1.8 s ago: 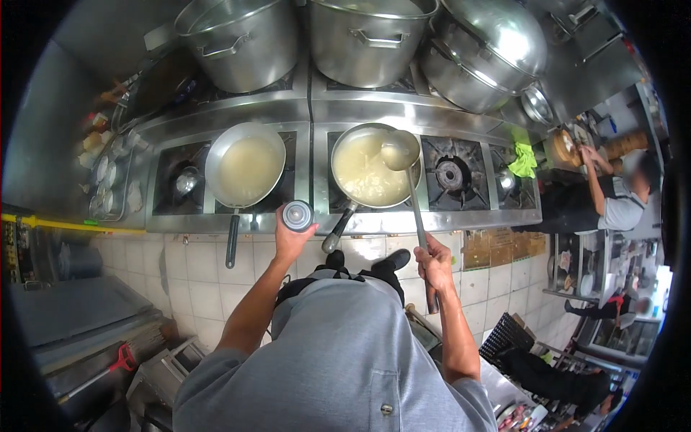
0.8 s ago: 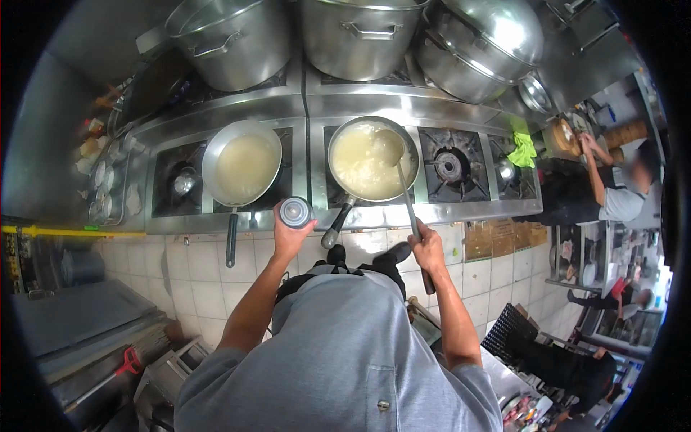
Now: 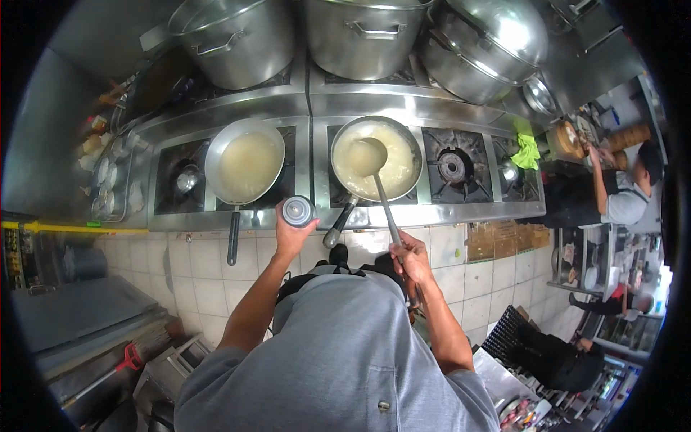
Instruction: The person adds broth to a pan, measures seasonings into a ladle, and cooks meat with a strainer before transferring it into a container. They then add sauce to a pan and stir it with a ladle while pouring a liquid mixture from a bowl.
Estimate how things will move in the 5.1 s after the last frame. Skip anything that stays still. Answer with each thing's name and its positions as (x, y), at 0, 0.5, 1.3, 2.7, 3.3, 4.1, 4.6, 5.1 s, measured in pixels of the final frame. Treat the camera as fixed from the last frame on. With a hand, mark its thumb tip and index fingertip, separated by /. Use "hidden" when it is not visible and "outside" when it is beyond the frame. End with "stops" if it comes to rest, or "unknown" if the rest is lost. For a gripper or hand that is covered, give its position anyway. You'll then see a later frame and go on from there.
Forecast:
long-handled metal ladle: (387, 207) (386, 205) (414, 210) (431, 202) (396, 210) (416, 214) (386, 216) (420, 219)
right hand: (392, 247)/(389, 232) (394, 250)/(396, 228) (424, 249)/(425, 225) (433, 248)/(440, 225) (405, 247)/(400, 238) (418, 259)/(421, 238) (398, 261)/(398, 240) (432, 256)/(432, 234)

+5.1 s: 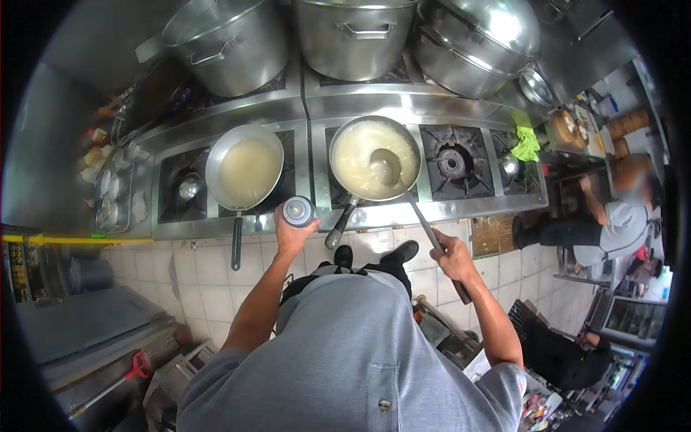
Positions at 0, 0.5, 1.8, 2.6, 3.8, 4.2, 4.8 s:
long-handled metal ladle: (420, 216) (405, 202) (422, 196) (389, 211) (381, 205) (404, 215) (423, 196)
squeeze bottle of dark sauce: (298, 213) (298, 212) (298, 212) (298, 213) (302, 206) (303, 188) (304, 188)
left hand: (316, 221)/(290, 203) (316, 221)/(292, 203) (317, 222)/(295, 204) (317, 222)/(295, 206) (321, 218)/(299, 198) (323, 204)/(298, 171) (312, 202)/(298, 168)
right hand: (434, 253)/(432, 230) (410, 236)/(412, 219) (424, 234)/(432, 210) (400, 252)/(395, 238) (389, 241)/(385, 231) (411, 259)/(407, 239) (427, 234)/(431, 214)

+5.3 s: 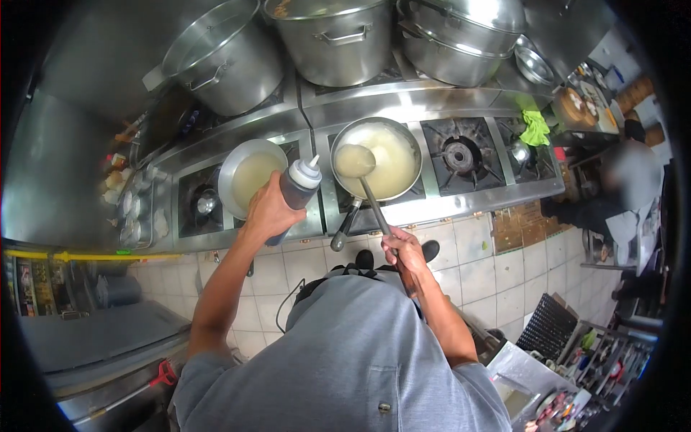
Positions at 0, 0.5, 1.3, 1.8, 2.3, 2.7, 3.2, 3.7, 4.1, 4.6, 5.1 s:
long-handled metal ladle: (376, 208) (419, 211) (427, 210) (423, 208) (423, 214) (422, 205) (386, 209) (411, 212) (426, 200) (405, 198) (388, 210)
squeeze bottle of dark sauce: (293, 195) (296, 196) (279, 182) (275, 182) (275, 175) (296, 200) (297, 218) (290, 230) (287, 228) (287, 231) (287, 222)
left hand: (302, 210)/(284, 180) (299, 213)/(288, 182) (286, 191)/(289, 171) (281, 189)/(285, 170) (281, 181)/(287, 163) (298, 214)/(291, 190) (318, 225)/(289, 203) (303, 237)/(283, 202) (311, 244)/(289, 214) (312, 248)/(287, 218) (309, 233)/(283, 205)
right hand: (386, 239)/(381, 232) (422, 253)/(423, 230) (427, 253)/(435, 231) (425, 249)/(432, 228) (424, 251)/(431, 229) (426, 243)/(433, 221) (394, 241)/(390, 229) (415, 248)/(415, 227) (431, 254)/(437, 226) (409, 229)/(411, 221) (394, 246)/(392, 229)

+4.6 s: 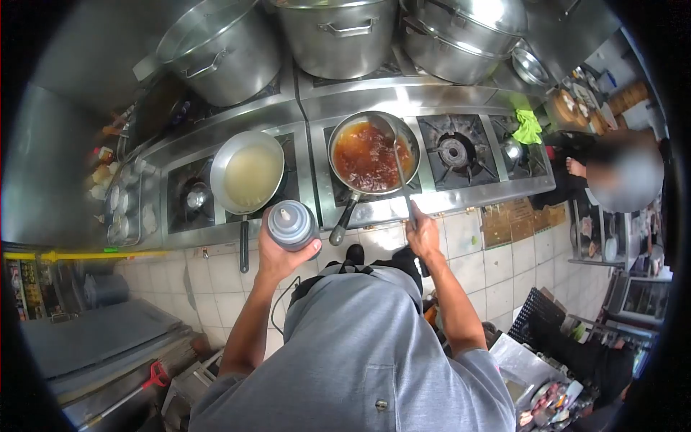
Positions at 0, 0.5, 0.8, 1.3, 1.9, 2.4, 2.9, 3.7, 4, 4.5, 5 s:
long-handled metal ladle: (405, 192) (391, 203) (421, 207) (428, 202) (395, 204) (403, 207) (404, 193) hidden hidden (236, 347) (197, 355)
squeeze bottle of dark sauce: (293, 226) (292, 216) (309, 196) (292, 190) (306, 215) (204, 328) (153, 330) (66, 223) (77, 206) (83, 204) (89, 204)
left hand: (319, 243)/(292, 211) (316, 227)/(288, 198) (322, 204)/(305, 175) (300, 196)/(297, 179) (331, 225)/(291, 206) (223, 327)/(195, 316) (164, 331)/(146, 323) (71, 218)/(63, 220) (83, 204)/(72, 203) (91, 207)/(86, 203) (157, 168)/(157, 170)
right hand: (409, 223)/(411, 215) (398, 240)/(395, 223) (420, 246)/(426, 221) (427, 241)/(436, 218) (401, 232)/(397, 215) (398, 243)/(408, 220) (380, 230)/(390, 233) (328, 305)/(336, 305) (284, 330)/(288, 333) (227, 337)/(224, 338) (189, 349)/(184, 350)

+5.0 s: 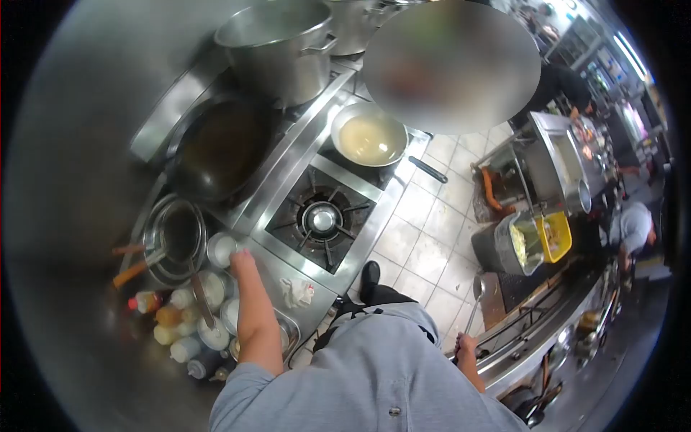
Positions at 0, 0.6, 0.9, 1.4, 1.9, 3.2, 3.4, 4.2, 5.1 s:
long-handled metal ladle: (472, 319) (479, 306) (526, 221) (573, 165) (577, 167) (572, 160) (568, 164) stops
small metal bowl of white mixture: (223, 249) (257, 241) (335, 161) (479, 102) (532, 100) (575, 154) (576, 153) (552, 112) (553, 115)
left hand: (239, 247)/(236, 254) (268, 252)/(267, 253) (336, 175)/(336, 179) (477, 106)/(474, 103) (529, 97)/(527, 95) (570, 152)/(570, 150) (571, 150)/(570, 149) (547, 109)/(547, 106) (551, 117)/(555, 120)
right hand: (458, 332)/(459, 337) (471, 316)/(467, 320) (520, 238)/(516, 247) (566, 167)/(566, 169) (571, 169)/(573, 171) (564, 157)/(570, 163) (560, 159)/(562, 164) (560, 164)/(560, 167) (560, 166)/(562, 170)

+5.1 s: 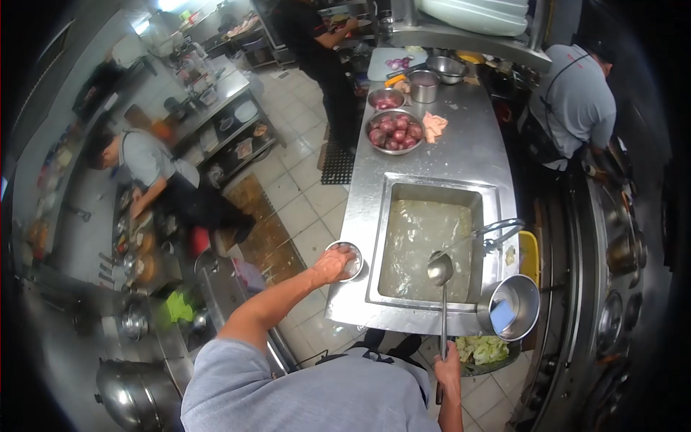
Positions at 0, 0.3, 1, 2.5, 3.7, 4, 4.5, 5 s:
small metal bowl of white mixture: (344, 261) (344, 260) (358, 258) (358, 260) (354, 260) (354, 260) (351, 260) (351, 265)
left hand: (347, 275)/(354, 257) (346, 274)/(353, 258) (362, 260)/(368, 256) (362, 271)/(368, 257) (355, 271)/(365, 256) (353, 271)/(364, 257) (355, 264)/(363, 257) (346, 261)/(359, 259)

